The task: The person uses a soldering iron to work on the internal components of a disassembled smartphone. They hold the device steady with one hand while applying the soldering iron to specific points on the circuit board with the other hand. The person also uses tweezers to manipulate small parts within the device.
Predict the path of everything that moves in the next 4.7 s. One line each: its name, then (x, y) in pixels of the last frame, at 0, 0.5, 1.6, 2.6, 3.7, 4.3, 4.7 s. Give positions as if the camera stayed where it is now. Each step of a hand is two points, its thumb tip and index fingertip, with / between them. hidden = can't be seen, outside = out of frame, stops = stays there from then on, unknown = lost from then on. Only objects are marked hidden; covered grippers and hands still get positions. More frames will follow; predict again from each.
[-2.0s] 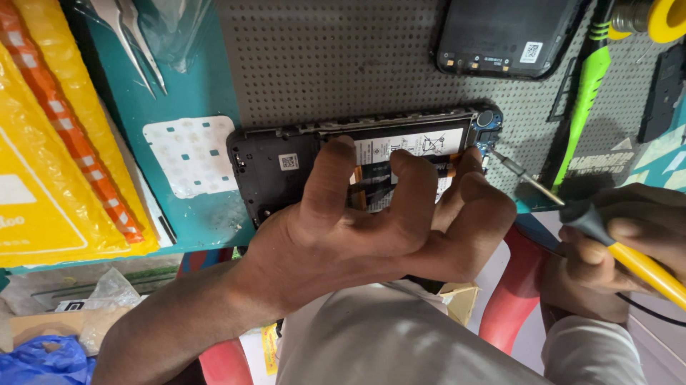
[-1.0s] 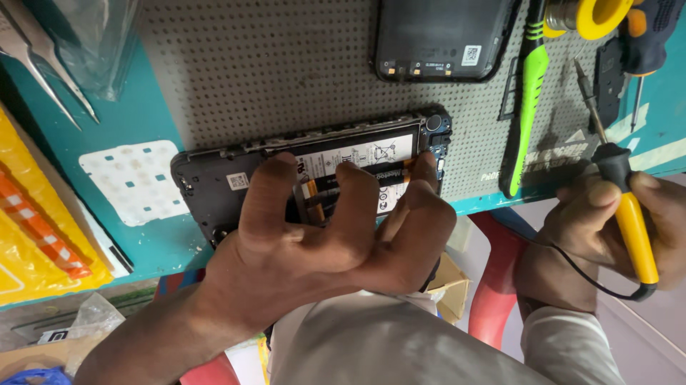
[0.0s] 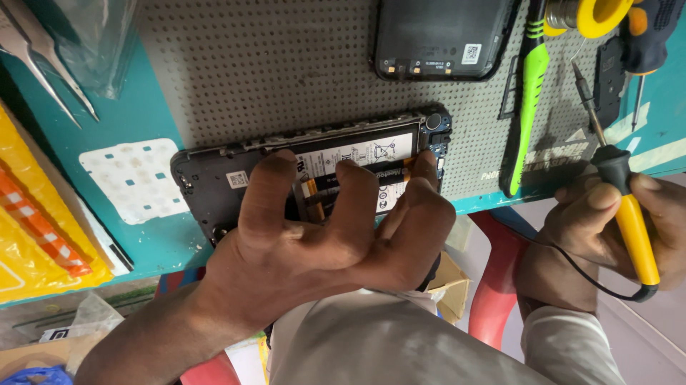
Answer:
yellow-handled soldering iron: (614, 174) (615, 175) (621, 173) (633, 181) (532, 232) stops
left hand: (369, 193)/(357, 197) (372, 192)/(363, 195) (366, 195)/(358, 208) (368, 194)/(367, 192) (358, 197)/(377, 206) (362, 193)/(380, 203) (363, 203)/(371, 207)
right hand: (606, 193)/(649, 184) (605, 196)/(648, 185) (609, 196)/(649, 187) (610, 213)/(641, 200) (514, 242)/(550, 236) (511, 244)/(550, 234) (514, 247)/(554, 239)

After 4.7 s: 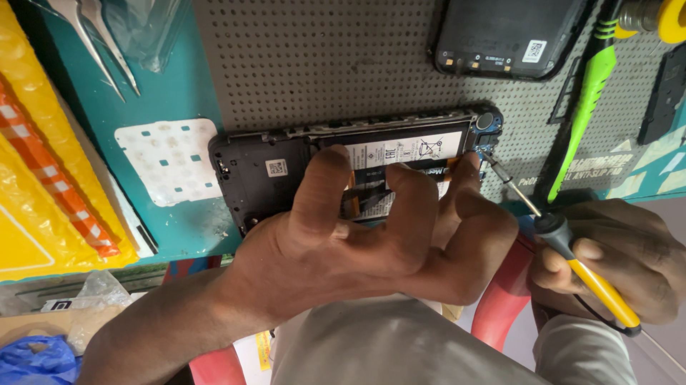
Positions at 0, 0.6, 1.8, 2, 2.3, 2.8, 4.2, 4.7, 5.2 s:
yellow-handled soldering iron: (557, 237) (548, 239) (546, 245) (545, 245) (547, 247) (546, 245) (534, 248) stops
left hand: (396, 192)/(408, 196) (395, 190)/(412, 196) (396, 191)/(417, 200) (396, 194)/(418, 202) (397, 193)/(414, 208) (400, 199)/(416, 211) (390, 193)/(403, 211) stops
right hand: (537, 249)/(582, 244) (528, 253)/(574, 249) (518, 262)/(563, 256) (518, 262)/(563, 259) (518, 263)/(563, 260) (514, 273)/(562, 262) (505, 270)/(539, 266) (516, 272)/(545, 266) (505, 271)/(536, 262)

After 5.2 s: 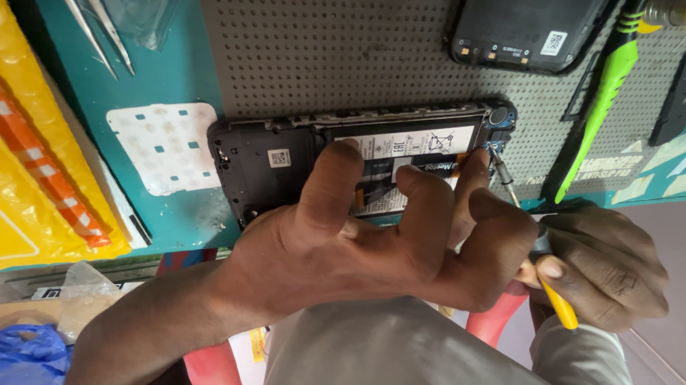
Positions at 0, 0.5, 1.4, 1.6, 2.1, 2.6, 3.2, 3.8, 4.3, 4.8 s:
left hand: (408, 181)/(411, 199) (404, 184)/(412, 205) (406, 196)/(420, 213) (398, 193)/(419, 214) (391, 184)/(414, 211) (392, 183)/(418, 209) (391, 181)/(418, 209) (389, 183)/(414, 208) (390, 182)/(416, 207) (392, 182)/(428, 203)
right hand: (511, 268)/(544, 260) (517, 265)/(552, 262) (519, 274)/(559, 263) (519, 273)/(561, 260) (519, 270)/(560, 258) (519, 269)/(555, 261) stops

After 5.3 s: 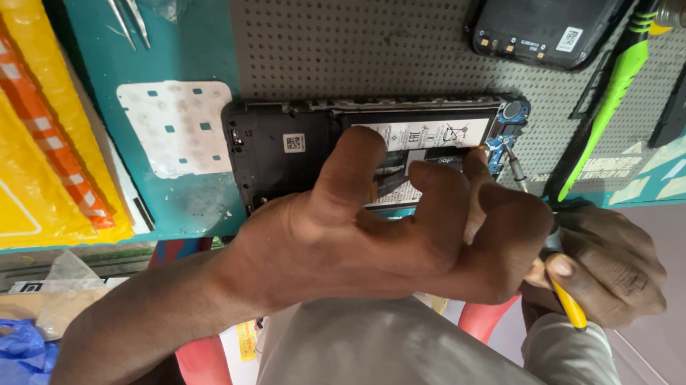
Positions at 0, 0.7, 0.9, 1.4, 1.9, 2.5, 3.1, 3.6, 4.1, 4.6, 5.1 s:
yellow-handled soldering iron: (553, 243) (553, 244) (553, 245) (586, 254) (670, 197) outside outside outside outside (685, 183) outside
left hand: (398, 176)/(429, 200) (402, 178)/(436, 200) (402, 178)/(431, 200) (398, 178)/(434, 181) (410, 196)/(424, 132) (416, 190)/(447, 133) (418, 183)/(451, 119) (419, 186)/(445, 121) (422, 188)/(455, 123) (423, 187)/(444, 120) (421, 187)/(443, 116)
right hand: (518, 273)/(555, 261) (522, 267)/(556, 260) (520, 263)/(558, 258) (538, 272)/(566, 255) outside outside outside outside outside (676, 208)/outside (681, 204)/outside

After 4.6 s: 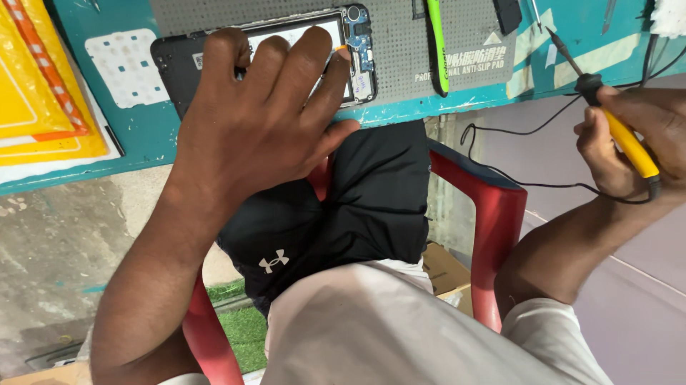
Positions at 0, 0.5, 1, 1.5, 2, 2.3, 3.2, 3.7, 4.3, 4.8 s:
yellow-handled soldering iron: (595, 94) (589, 95) (608, 103) (628, 113) (594, 53) (505, 73) (561, 157) (561, 160) (626, 88) outside
left hand: (344, 122)/(322, 56) (344, 124)/(322, 55) (347, 124)/(321, 55) (345, 126)/(322, 57) (341, 110)/(322, 61) (339, 105)/(325, 54) (313, 109)/(329, 70) (316, 110)/(326, 66) (354, 122)/(344, 65) (364, 128)/(356, 80)
right hand: (601, 119)/(610, 105) (593, 110)/(605, 98) (612, 129)/(623, 115) (643, 140)/(651, 122) (590, 91)/(623, 56) (494, 87)/(525, 67) (553, 170)/(550, 156) (550, 168)/(543, 158) (584, 138)/(610, 92) outside

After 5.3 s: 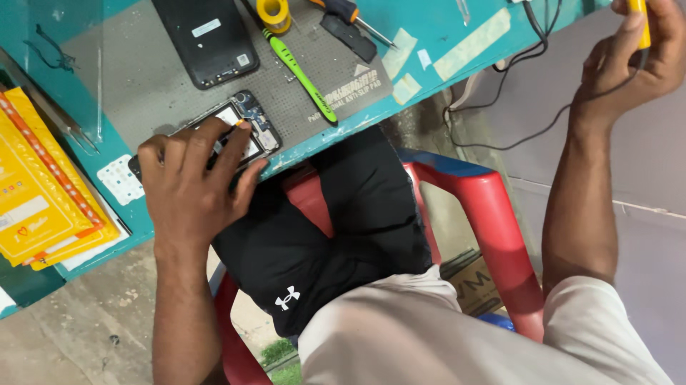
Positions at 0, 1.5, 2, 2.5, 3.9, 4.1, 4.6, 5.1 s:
metal tweezers: (71, 128) (71, 128) (71, 128) (71, 128) (71, 128) (71, 128) (111, 164) (157, 205)
left hand: (262, 158)/(243, 131) (267, 160)/(248, 137) (260, 168)/(240, 138) (256, 155)/(237, 132) (242, 142)/(229, 133) (219, 142)/(204, 130) (103, 139)/(83, 151) (173, 217)/(155, 209)
right hand: (640, 14)/outside outside/(592, 13) unknown

